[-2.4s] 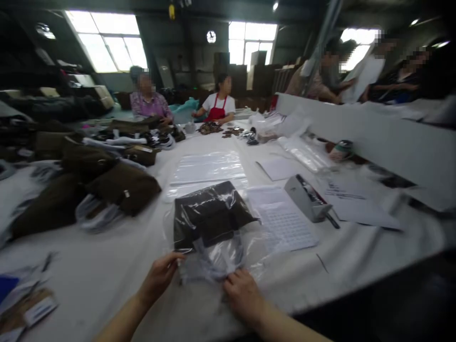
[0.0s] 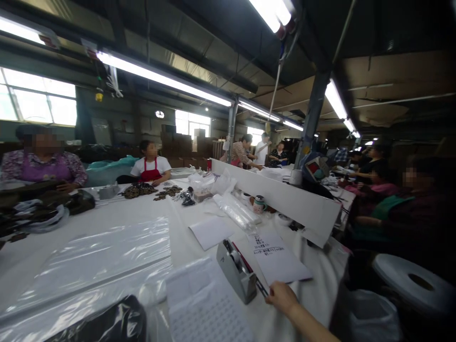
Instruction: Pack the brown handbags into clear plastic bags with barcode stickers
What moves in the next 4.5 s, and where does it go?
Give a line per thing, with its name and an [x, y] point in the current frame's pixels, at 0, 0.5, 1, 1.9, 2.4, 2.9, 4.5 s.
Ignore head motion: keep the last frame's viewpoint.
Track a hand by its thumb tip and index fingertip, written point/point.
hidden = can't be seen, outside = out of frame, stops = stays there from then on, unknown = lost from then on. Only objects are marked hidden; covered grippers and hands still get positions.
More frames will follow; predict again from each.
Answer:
right hand: [262, 296]/[267, 297] outside outside/[97, 338] outside outside outside [253, 293]/[262, 299]

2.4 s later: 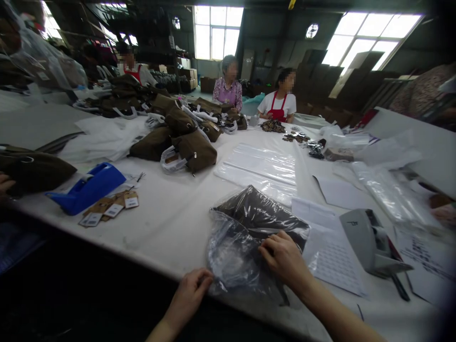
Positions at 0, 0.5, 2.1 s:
left hand: [209, 275]/[212, 277] [245, 249]/[248, 232] [245, 246]/[252, 232]
right hand: [262, 247]/[263, 255] [259, 241]/[253, 236] [409, 269]/[423, 284]

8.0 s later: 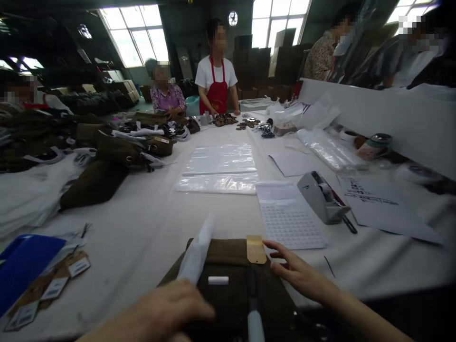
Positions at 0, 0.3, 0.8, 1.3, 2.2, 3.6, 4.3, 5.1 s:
brown handbag with white-wrapped handles: [228, 290] [227, 294] [228, 300] [225, 299] [233, 269] [223, 235] [222, 231] hidden
kraft barcode hang tag: [256, 250] [256, 251] [258, 260] [250, 250] [253, 250] hidden [234, 224] hidden
left hand: [194, 338]/[204, 324] [194, 264]/[202, 247] [194, 267]/[201, 253] [196, 257]/[197, 251] [203, 277]/[191, 250] [218, 228]/[217, 211] [204, 222]/[204, 205] [210, 174]/[209, 174]
right hand: [272, 262]/[264, 244] [263, 246]/[255, 235] [271, 257]/[244, 252] [251, 246]/[246, 233] [256, 240]/[257, 224] [223, 230]/[215, 213] [230, 219]/[230, 200] [231, 184]/[230, 183]

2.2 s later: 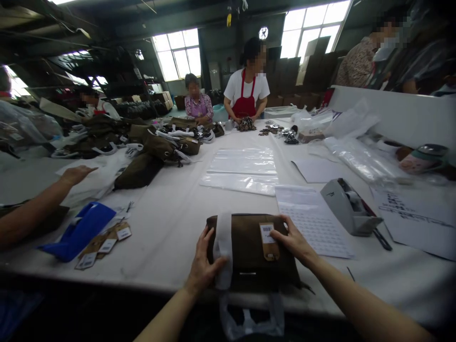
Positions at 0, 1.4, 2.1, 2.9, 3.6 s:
brown handbag with white-wrapped handles: [249, 253] [242, 225] [241, 219] hidden hidden
clear plastic bag: hidden hidden hidden [239, 168] [239, 155]
kraft barcode hang tag: [269, 241] hidden [252, 217] hidden hidden
left hand: [223, 254]/[213, 229] [237, 219]/[237, 203] [226, 209]/[227, 195] [232, 173]/[230, 173] [220, 163]/[222, 165]
right hand: [273, 232]/[275, 218] [242, 221]/[235, 205] [249, 211]/[250, 195] [250, 183]/[250, 183] [260, 162]/[259, 166]

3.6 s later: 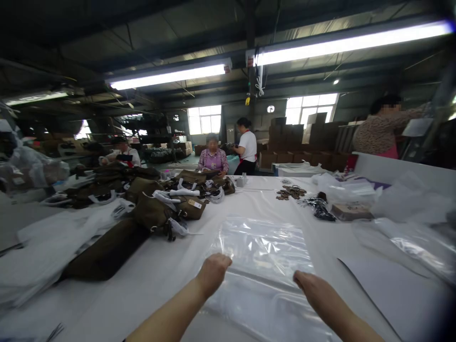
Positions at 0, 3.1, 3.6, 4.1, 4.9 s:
clear plastic bag: [260, 255] hidden outside outside outside

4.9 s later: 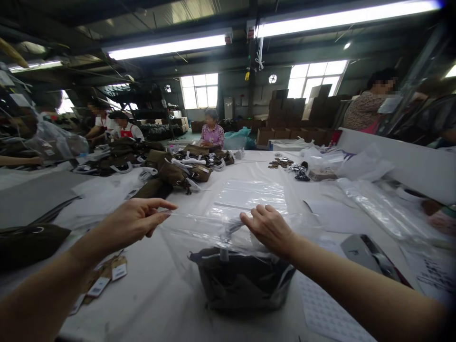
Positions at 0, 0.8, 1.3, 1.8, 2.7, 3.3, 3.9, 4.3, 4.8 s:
brown handbag with white-wrapped handles: [242, 278] [244, 277] [248, 273] [250, 277] [249, 273] [251, 250] stops
clear plastic bag: [239, 256] [235, 256] [245, 247] [249, 256] [242, 299] [244, 266] stops
sheet of barcode stickers: [328, 304] [328, 304] [328, 304] [328, 304] [328, 304] [333, 280] [335, 270] stops
left hand: [172, 214]/[173, 209] [175, 209]/[174, 208] [158, 198]/[157, 198] [179, 220]/[186, 218] [193, 290]/[193, 296] unknown
right hand: [252, 222]/[246, 219] [252, 216]/[243, 210] [336, 201]/[339, 202] [307, 234]/[304, 233] [303, 324]/[299, 339] [346, 290]/[343, 294] [342, 285]/[339, 288] [325, 261]/[322, 257] [325, 263]/[322, 263]

